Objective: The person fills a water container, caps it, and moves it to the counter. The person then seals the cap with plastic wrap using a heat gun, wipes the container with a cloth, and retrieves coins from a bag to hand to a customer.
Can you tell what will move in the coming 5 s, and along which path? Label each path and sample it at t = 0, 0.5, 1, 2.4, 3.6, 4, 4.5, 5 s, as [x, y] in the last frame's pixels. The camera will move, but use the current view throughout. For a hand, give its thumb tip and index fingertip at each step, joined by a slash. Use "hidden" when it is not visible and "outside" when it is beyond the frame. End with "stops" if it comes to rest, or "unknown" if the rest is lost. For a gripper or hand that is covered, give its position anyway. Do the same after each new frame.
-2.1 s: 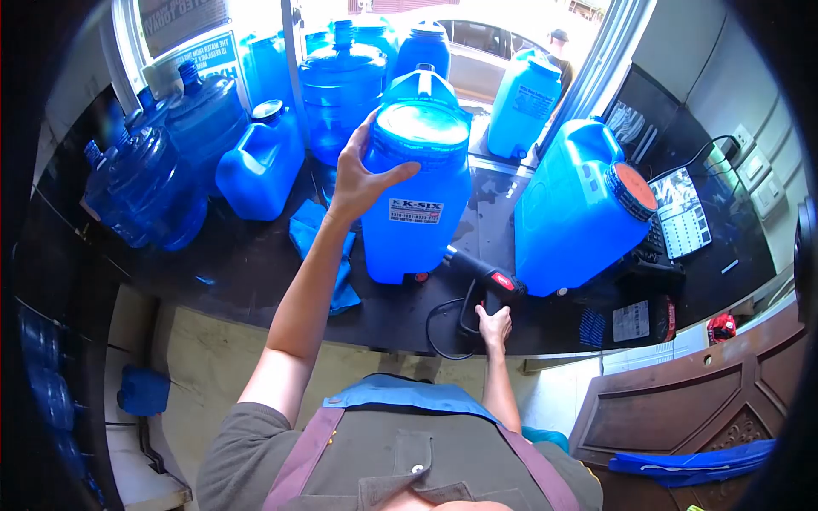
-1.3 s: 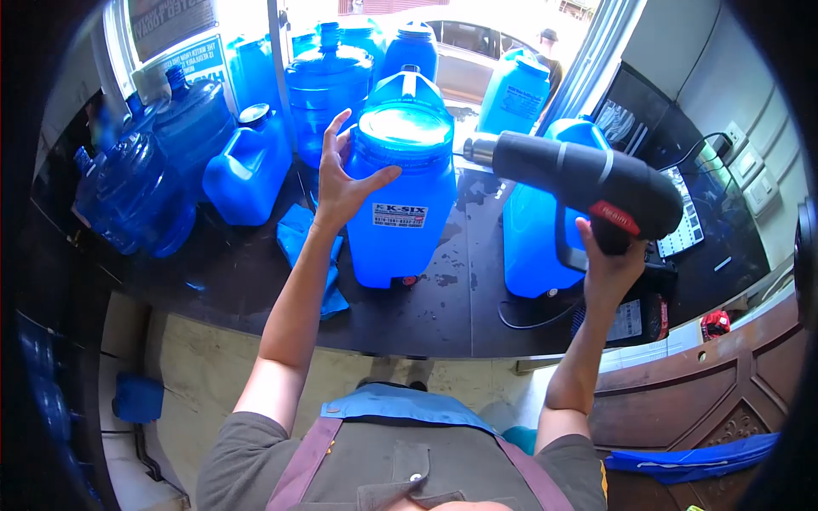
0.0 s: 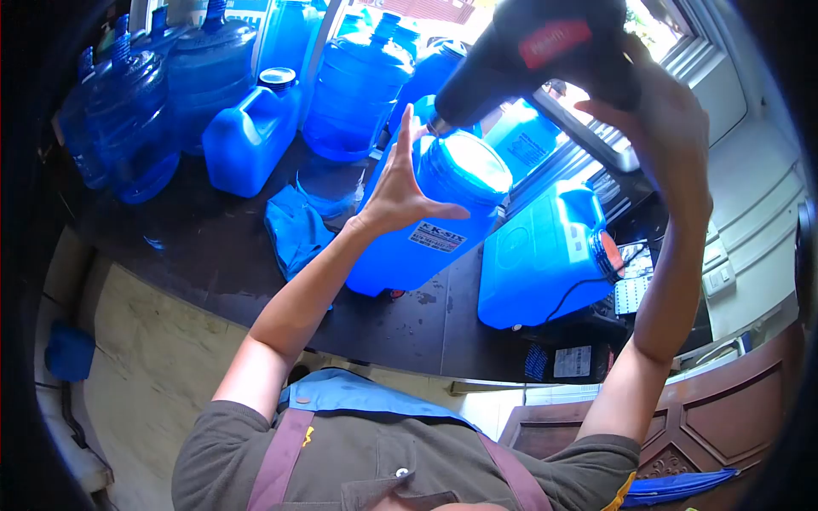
black heat gun with red label: [543, 57] [612, 193] [598, 276] [601, 167] [462, 314] stops
left hand: [466, 212]/[406, 106] [446, 219]/[390, 106] [457, 222]/[407, 110] [412, 139]/[374, 95] [538, 178]/[530, 142] [518, 185]/[519, 163] [498, 188]/[501, 163] [504, 221]/[511, 168]
right hand: [590, 98]/[617, 42] [621, 240]/[666, 218] [586, 302]/[620, 301] [606, 202]/[630, 182] [449, 325]/[461, 340] [540, 339]/[538, 337] [557, 328]/[561, 327] [556, 303]/[560, 297]

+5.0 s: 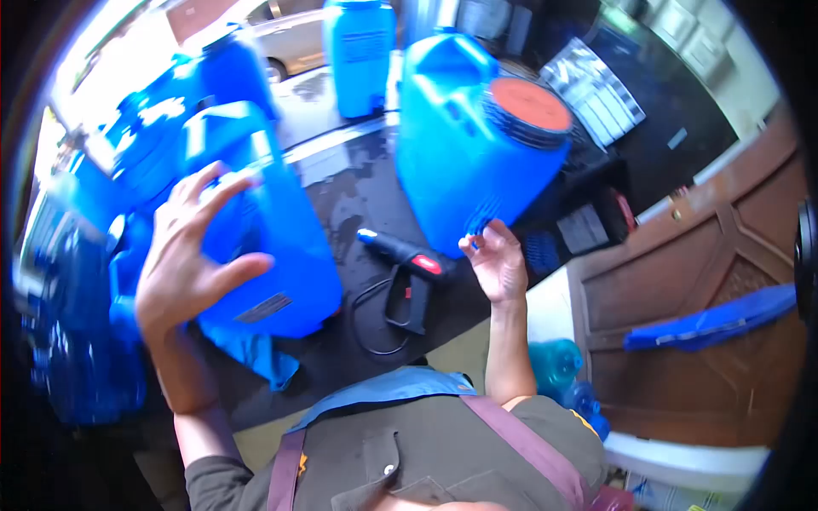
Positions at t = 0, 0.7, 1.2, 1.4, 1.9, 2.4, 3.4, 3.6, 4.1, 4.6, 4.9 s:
black heat gun with red label: [412, 268] [412, 268] [412, 268] [417, 268] [414, 270] [428, 185] [392, 74] [374, 57] [288, 7] [233, 6] [173, 32]
small blue plastic cap seal: [481, 225] [155, 54] [202, 95] [203, 98] [207, 97] [208, 104] stops
left hand: [268, 273]/[241, 176] [145, 51]/[148, 34] [200, 81]/[195, 81] [203, 85]/[197, 89] [200, 92]/[207, 84] [199, 95]/[208, 92] [201, 96]/[211, 104] [204, 97]/[216, 100] [192, 111]/[194, 101] [183, 102]/[193, 101] [156, 114]/[182, 108]
right hand: [489, 231]/[489, 218] [348, 197]/[354, 155] [429, 298]/[435, 296] [425, 290]/[433, 295] [407, 303]/[428, 296] [408, 227]/[430, 215] [385, 129]/[411, 112] [377, 111]/[405, 89] [318, 45]/[345, 9] [270, 14]/outside [214, 32]/outside

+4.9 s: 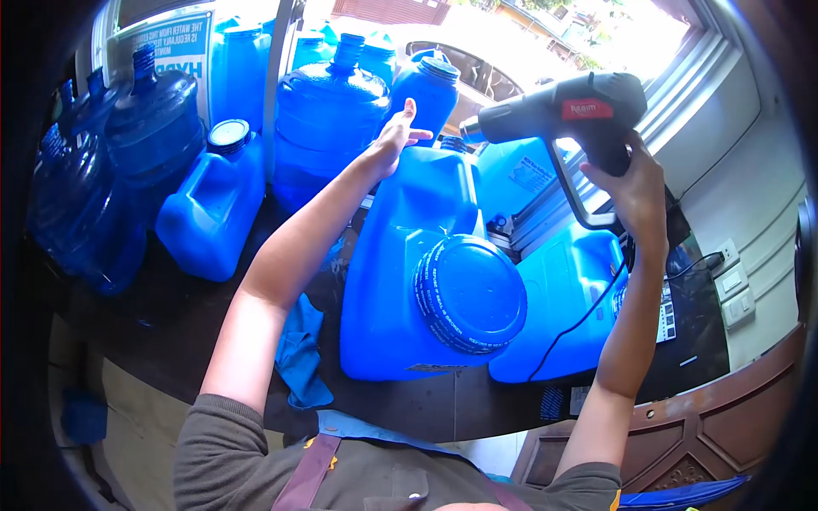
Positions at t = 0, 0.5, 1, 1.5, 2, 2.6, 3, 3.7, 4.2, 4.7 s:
blue water container with blue lid and K-SIX label: [427, 268] [427, 268] [427, 268] [427, 268] [427, 268] [427, 268] [427, 268] [400, 274] [385, 236] [376, 215]
black heat gun with red label: [569, 118] [545, 176] [568, 150] [564, 353] [478, 392] [475, 374] stops
blue cloth: [303, 351] [303, 351] [303, 351] [282, 325] [419, 192] [375, 183] [333, 374] [517, 231] [443, 130] [480, 193]
left hand: [408, 99]/[411, 112] [403, 104]/[411, 112] [395, 99]/[403, 97] [314, 360]/[307, 334] [455, 214]/[466, 180] [377, 166]/[375, 136] [351, 356]/[347, 338] [399, 375]/[337, 350] [367, 350]/[351, 322] [328, 324]/[320, 285]
right hand: [589, 164]/[610, 134] [549, 210]/[553, 205] [570, 194]/[597, 171] [537, 369]/[548, 370] [459, 403]/[462, 409] [502, 399]/[503, 397] [426, 413]/[412, 404] [523, 238]/[493, 233] [492, 154]/[466, 149] [479, 203]/[468, 195]

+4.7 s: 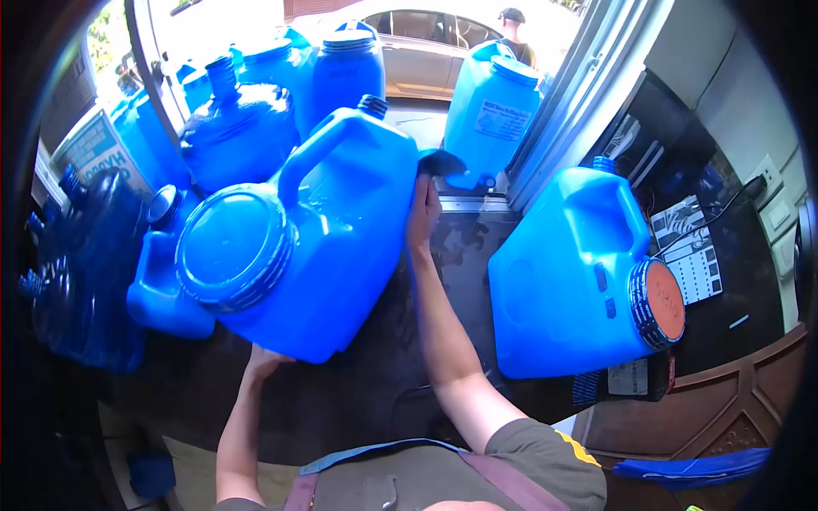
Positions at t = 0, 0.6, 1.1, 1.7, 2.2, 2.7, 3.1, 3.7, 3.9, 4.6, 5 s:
blue water container with blue lid and K-SIX label: [309, 236] [301, 241] [311, 246] [321, 232] [340, 225] [417, 149] [418, 128] [414, 108] stops
blue cloth: [438, 164] [369, 206] [403, 185] [306, 394] stops
light blue water container with printed label: [492, 118] [492, 118] [492, 118] [492, 118] [488, 119] [482, 98] [484, 114] stops
left hand: [295, 363]/[283, 322] [295, 351]/[256, 295] [300, 351]/[258, 299] [309, 356]/[257, 307] [330, 334]/[316, 304] [414, 225]/[350, 191] [422, 201]/[375, 165] [298, 373]/[269, 359] [302, 384]/[287, 370] [299, 389]/[290, 375] unknown
right hand: [422, 184]/[410, 177] [345, 238]/[351, 208] [352, 213]/[358, 213] [451, 154]/[458, 141] [481, 116]/[474, 84] [472, 73]/[493, 57] [392, 115]/[424, 70] [402, 86]/[429, 49] [390, 102]/[438, 69] [397, 430]/[393, 413] [560, 364]/[558, 346]

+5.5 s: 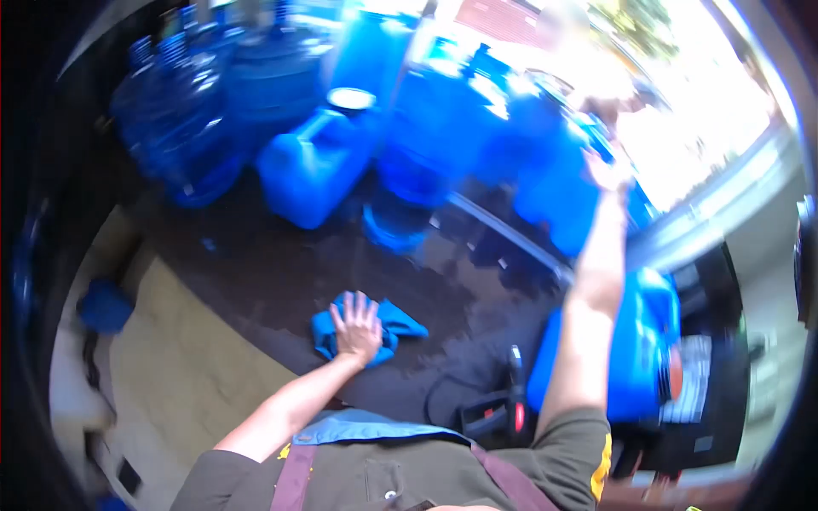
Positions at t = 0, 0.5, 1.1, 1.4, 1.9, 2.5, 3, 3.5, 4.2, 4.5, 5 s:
folded purple banknote: hidden hidden [116, 292] [69, 239] hidden hidden [89, 143] hidden hidden hidden hidden
black handbag: hidden hidden hidden [161, 47] [161, 47] [158, 41] [96, 117] [105, 167] stops
green pump bottle: hidden hidden [166, 29] [166, 29] [166, 29] [166, 29] [137, 84] [118, 140] [112, 123] [99, 131] [94, 138]
bunch of rubber bands: hidden hidden hidden hidden hidden hidden hidden [94, 125] [94, 125] [114, 141] [105, 127]
left hand: [378, 320]/[373, 304] [378, 320]/[366, 294] [110, 284]/[116, 279] [63, 230]/[67, 229] [52, 301]/[57, 303] [54, 194]/[55, 200] [83, 135]/[89, 133] [112, 154]/[126, 127] [108, 130]/[111, 115] [100, 142]/[101, 128] [96, 151]/[95, 138]
right hand: [622, 148]/[607, 138] [628, 132]/[622, 128] [116, 292]/[118, 284] [73, 149]/[77, 138] [141, 39]/[150, 31] [145, 36]/[152, 23] [92, 104]/[95, 93] [103, 167]/[101, 163] [128, 139]/[129, 139] [144, 154]/[144, 154] [133, 143]/[135, 139]

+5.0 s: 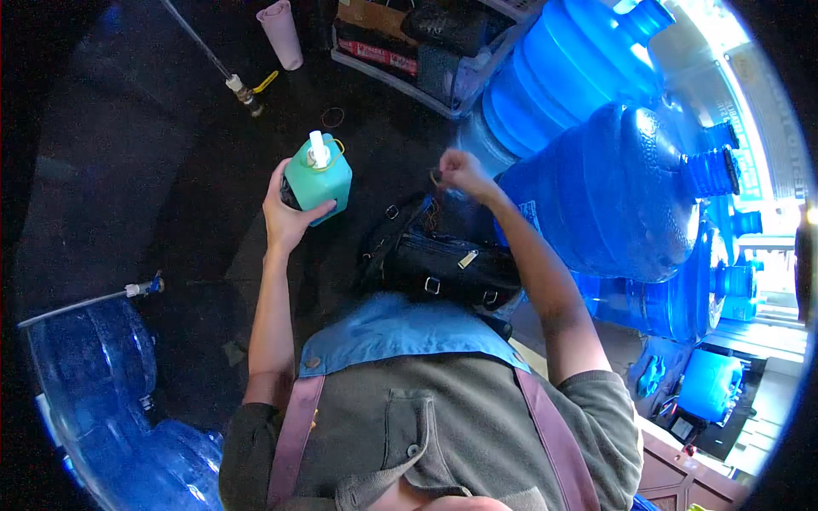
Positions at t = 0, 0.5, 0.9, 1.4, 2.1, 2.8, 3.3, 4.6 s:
folded purple banknote: hidden hidden hidden [247, 203] [331, 109] [220, 168] [275, 210] hidden
green pump bottle: [317, 179] [309, 185] [301, 196] [307, 189] [307, 189] [307, 189] [310, 187] outside
bunch of rubber bands: [436, 189] [436, 199] [436, 202] [441, 173] [397, 120] [255, 204] [244, 176] hidden
left hand: [331, 204]/[293, 160] [324, 204]/[283, 168] [318, 215]/[274, 186] [261, 201]/[239, 172] [335, 120]/[335, 117] [264, 192]/[252, 131] [313, 217]/[280, 179] outside
right hand: [439, 181]/[439, 171] [430, 194]/[427, 184] [437, 198]/[436, 195] [443, 173]/[440, 163] [409, 133]/[404, 122] [338, 182]/[326, 177] [281, 147]/[262, 131] [505, 329]/[513, 315]

